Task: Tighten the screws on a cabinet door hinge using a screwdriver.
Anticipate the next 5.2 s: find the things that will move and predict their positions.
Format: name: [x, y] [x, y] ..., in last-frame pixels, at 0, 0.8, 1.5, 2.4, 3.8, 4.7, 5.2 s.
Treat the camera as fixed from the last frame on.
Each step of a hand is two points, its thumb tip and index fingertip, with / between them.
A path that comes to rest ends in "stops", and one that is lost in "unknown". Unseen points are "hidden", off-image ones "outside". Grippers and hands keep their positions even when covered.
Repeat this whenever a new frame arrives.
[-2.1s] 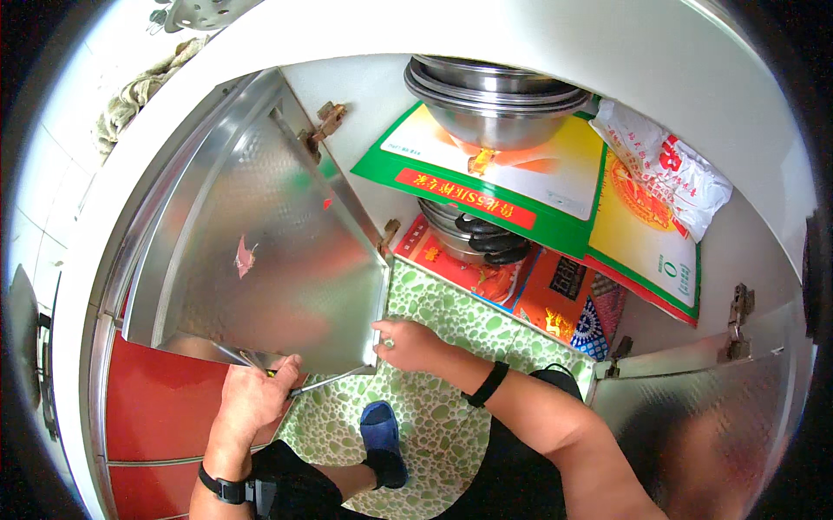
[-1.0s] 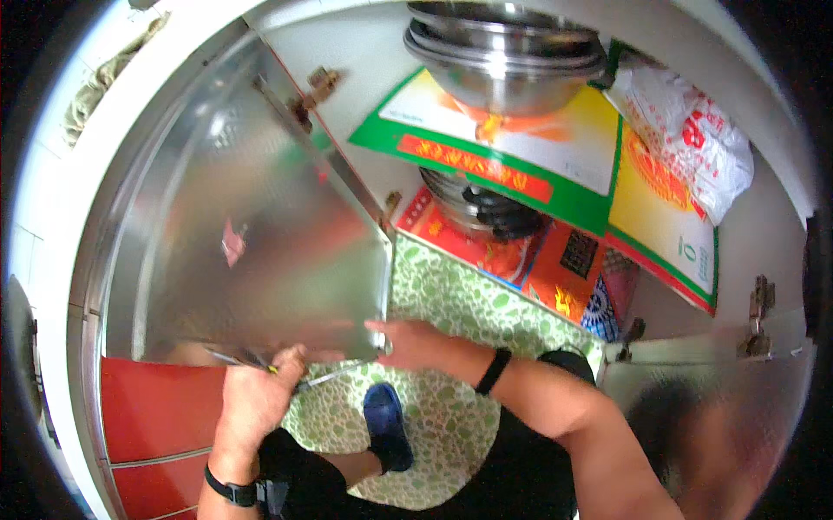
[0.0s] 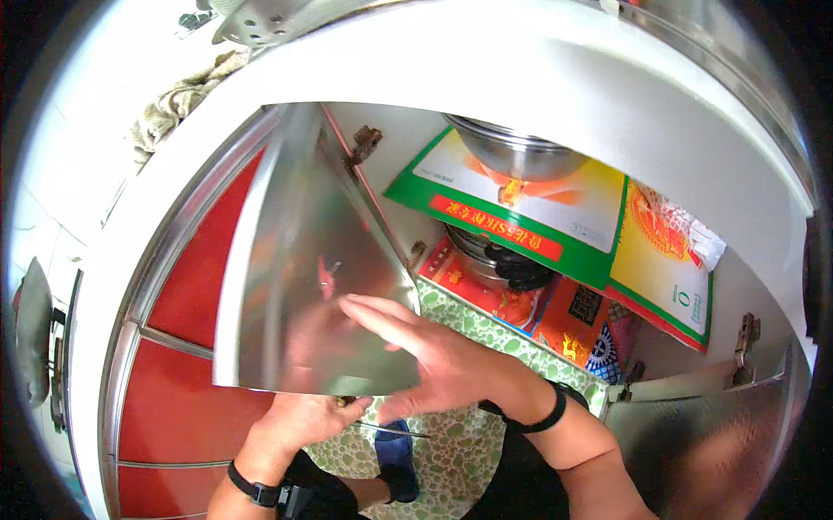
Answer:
red cabinet door with metal back: [319, 273] [467, 220] [453, 203] [454, 203] [407, 213] [286, 254] [282, 249]
pair of screwdrivers: [345, 409] [384, 298] [375, 217] [382, 240] [334, 338] [280, 416] [275, 430]
left hand: [367, 399]/[363, 359] [408, 290]/[403, 275] [374, 198]/[331, 169] [384, 214]/[358, 188] [350, 326]/[345, 333] [294, 401]/[291, 409] [288, 434]/[284, 435]
right hand: [380, 416]/[355, 295] [534, 254]/[556, 224] [529, 247]/[537, 234] [530, 245]/[537, 236] [458, 336]/[480, 331] [235, 342]/[246, 335] [238, 339]/[240, 329]

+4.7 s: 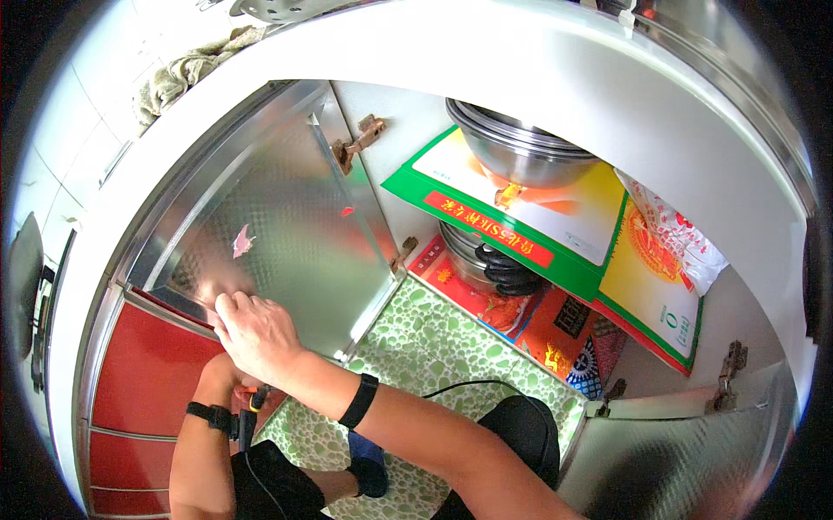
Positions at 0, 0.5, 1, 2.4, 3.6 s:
red cabinet door with metal back: [280, 234] [276, 229] [283, 235] [288, 242] [452, 204]
pair of screwdrivers: [258, 396] [252, 411] [261, 394] [259, 395] [323, 350]
left hand: [273, 384]/[269, 391] [264, 416]/[260, 417] [268, 396]/[263, 399] [274, 379]/[264, 389] [347, 346]/[328, 354]
right hand: [219, 316]/[230, 311] [222, 314]/[226, 304] [237, 334]/[247, 330] [247, 342]/[257, 336] [523, 270]/[547, 241]

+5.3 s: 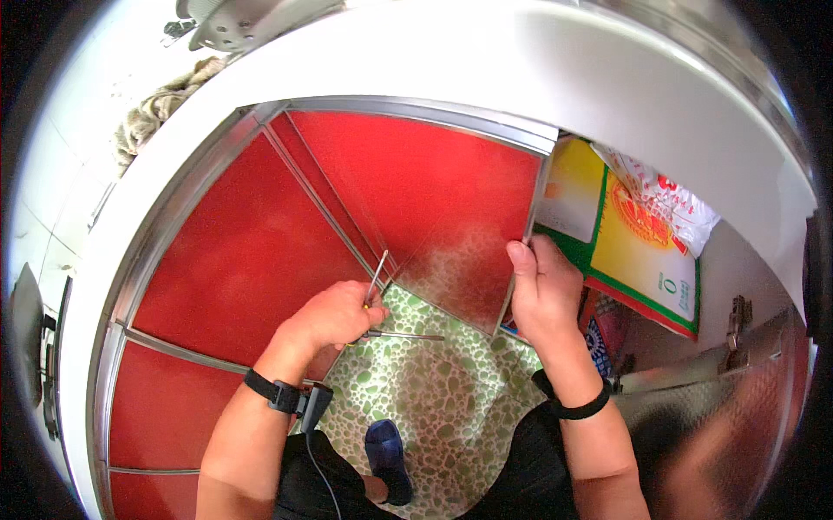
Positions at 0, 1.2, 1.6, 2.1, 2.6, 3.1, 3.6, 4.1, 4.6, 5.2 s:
red cabinet door with metal back: [427, 208] [431, 203] [443, 207] [455, 203] [455, 196] [465, 188] [468, 186] [473, 189] [468, 194] [464, 200]
pair of screwdrivers: [364, 322] [419, 336] [421, 321] [430, 316] [420, 309] [419, 310] [423, 307] [427, 309] [430, 314] [430, 320]
left hand: [381, 311]/[372, 315] [418, 317]/[426, 329] [421, 303]/[432, 307] [429, 298]/[437, 301] [415, 293]/[425, 298] [411, 292]/[413, 298] [416, 292]/[421, 297] [417, 292]/[426, 298] [424, 298]/[431, 301] [430, 304]/[431, 303]
right hand: [513, 240]/[519, 244] [498, 297]/[513, 297] [497, 303]/[505, 297] [502, 301]/[511, 299] [503, 298]/[512, 294] [502, 299]/[511, 297] [506, 298]/[513, 296] [507, 299]/[513, 299] [506, 302]/[512, 300] [523, 289]/[540, 286]

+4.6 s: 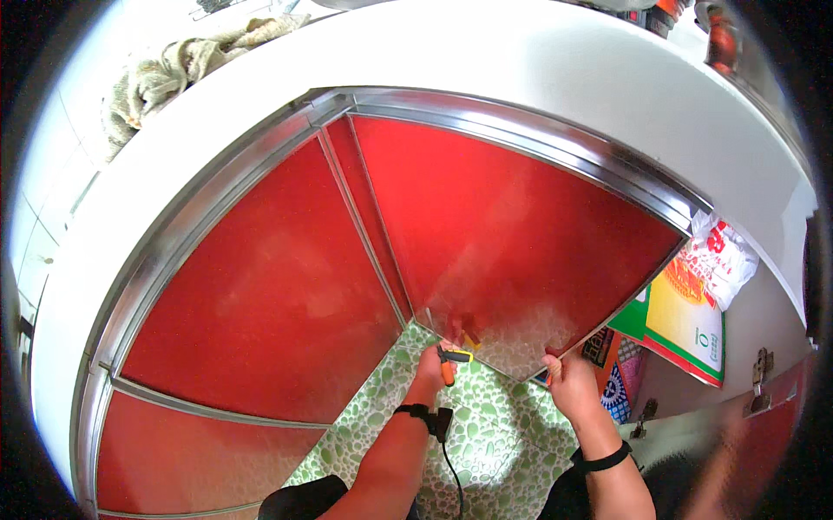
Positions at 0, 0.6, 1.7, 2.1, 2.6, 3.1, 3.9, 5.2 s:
red cabinet door with metal back: [505, 237] [495, 241] [508, 249] [504, 251] [501, 240] [503, 239] [498, 248] [546, 267]
pair of screwdrivers: [449, 357] [449, 365] [466, 373] [467, 375] [470, 375] [475, 376] [468, 377] [443, 454]
left hand: [445, 341]/[451, 344] [450, 348]/[451, 347] [469, 357]/[475, 358] [466, 359]/[472, 361] [470, 358]/[475, 363] [475, 359]/[480, 361] [465, 361]/[473, 359] [465, 414]/[473, 431]
right hand: [546, 356]/[549, 352] [578, 349]/[592, 344] [595, 302]/[604, 292] [592, 304]/[602, 279] [598, 307]/[608, 291] [601, 308]/[598, 292] [585, 312]/[600, 284] [584, 353]/[578, 352]

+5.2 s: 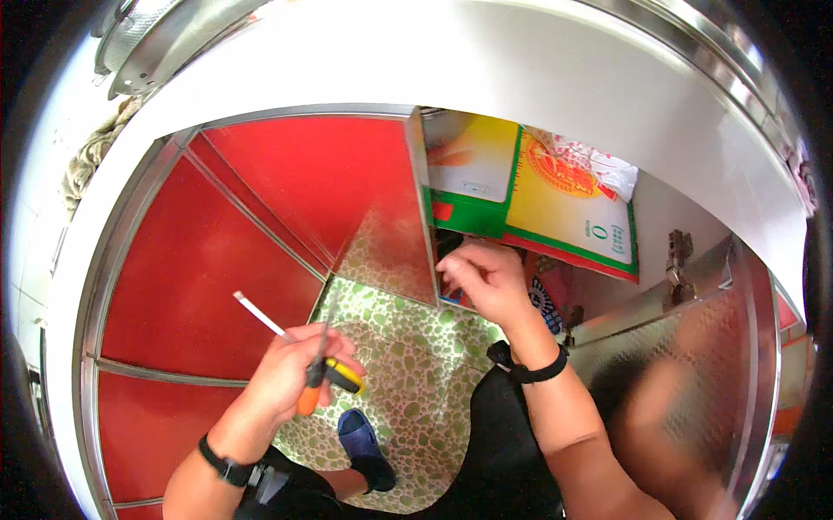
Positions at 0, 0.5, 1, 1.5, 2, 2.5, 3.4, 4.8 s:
red cabinet door with metal back: [345, 195] [345, 195] [345, 195] [345, 191] [309, 203] [223, 273] [201, 277] [177, 287]
pair of screwdrivers: [320, 370] [308, 378] [350, 372] [444, 280] [419, 325] [282, 433] [320, 429] [325, 369]
steel steamer pot with black handles: [446, 243] [446, 243] [446, 243] [446, 243] [446, 243] [398, 233] [393, 231] [402, 246]
left hand: [329, 331]/[345, 348] [320, 335]/[335, 351] [363, 330]/[368, 336] [439, 281]/[437, 242] [405, 314]/[411, 286] [276, 410]/[281, 384] [315, 403]/[312, 394] [332, 342]/[331, 359]
right hand: [443, 263]/[441, 264] [459, 240]/[456, 247] [442, 229]/[434, 227] [450, 228]/[432, 232] [451, 232]/[439, 225] [452, 224]/[443, 222] [449, 219]/[437, 218] [458, 276]/[442, 278]

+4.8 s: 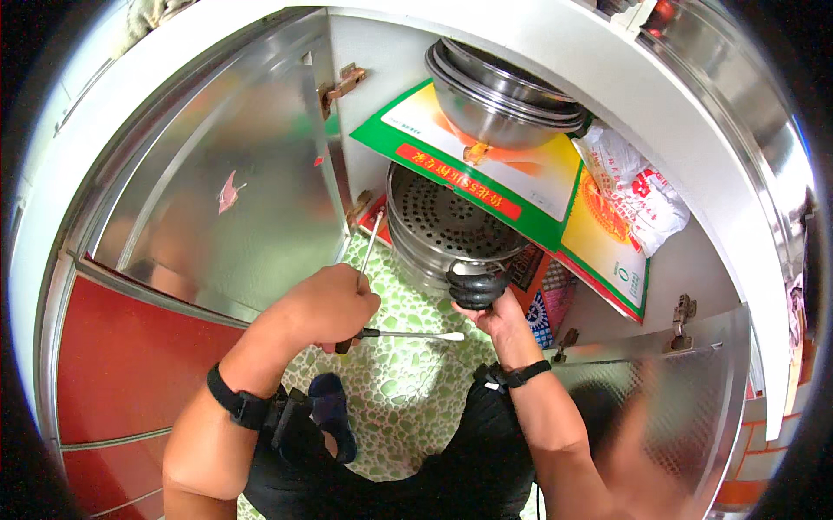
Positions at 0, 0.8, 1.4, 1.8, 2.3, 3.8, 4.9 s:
pair of screwdrivers: [357, 328] [407, 275] [421, 300] [416, 371] [412, 457] outside [384, 480]
steel steamer pot with black handles: [449, 227] [455, 225] [451, 234] [452, 284] [439, 349] [294, 481] [322, 424]
left hand: [376, 302]/[364, 318] [421, 230]/[406, 270] [423, 268]/[428, 281] [410, 340]/[414, 339] [404, 428]/[408, 419] outside [349, 462]/[371, 474]
right hand: [483, 272]/[468, 269] [503, 285]/[486, 281] [490, 312]/[478, 305] [490, 369]/[479, 366] [508, 411]/[485, 411] [360, 504]/[356, 486] [426, 403]/[413, 409]

